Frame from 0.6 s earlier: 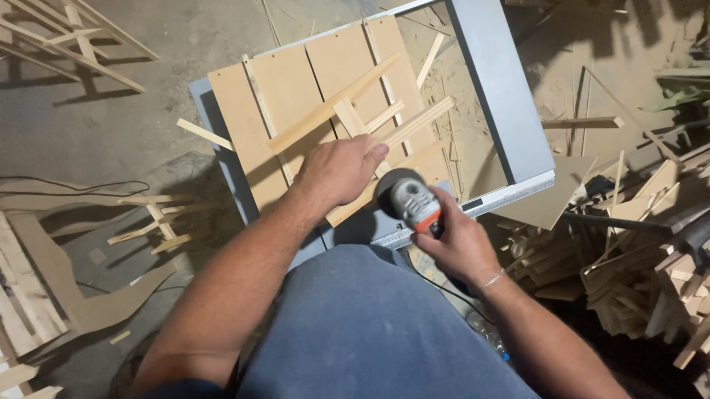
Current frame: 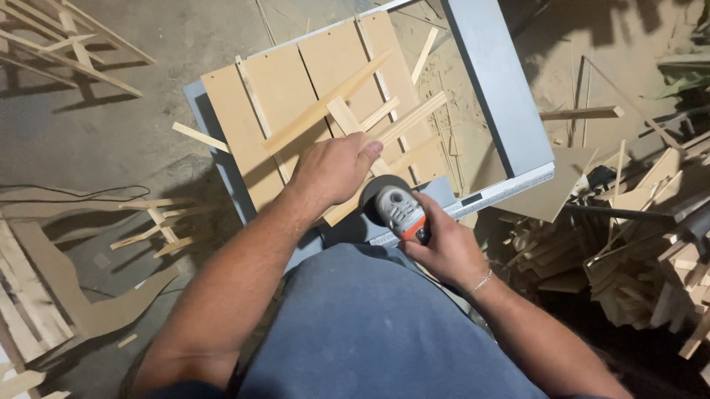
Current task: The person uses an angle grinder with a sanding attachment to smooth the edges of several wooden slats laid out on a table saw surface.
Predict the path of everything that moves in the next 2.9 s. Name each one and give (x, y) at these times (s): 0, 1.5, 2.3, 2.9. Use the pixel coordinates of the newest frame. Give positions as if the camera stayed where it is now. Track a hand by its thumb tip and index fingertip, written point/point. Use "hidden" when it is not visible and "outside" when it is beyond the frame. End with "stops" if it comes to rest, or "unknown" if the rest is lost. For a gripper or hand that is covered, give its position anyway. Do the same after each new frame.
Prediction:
grey and orange angle grinder: (399, 212) (412, 201) (399, 191) (399, 189)
right hand: (403, 244)/(416, 194) (412, 234)/(428, 183) (398, 225)/(413, 173) (400, 222)/(412, 170)

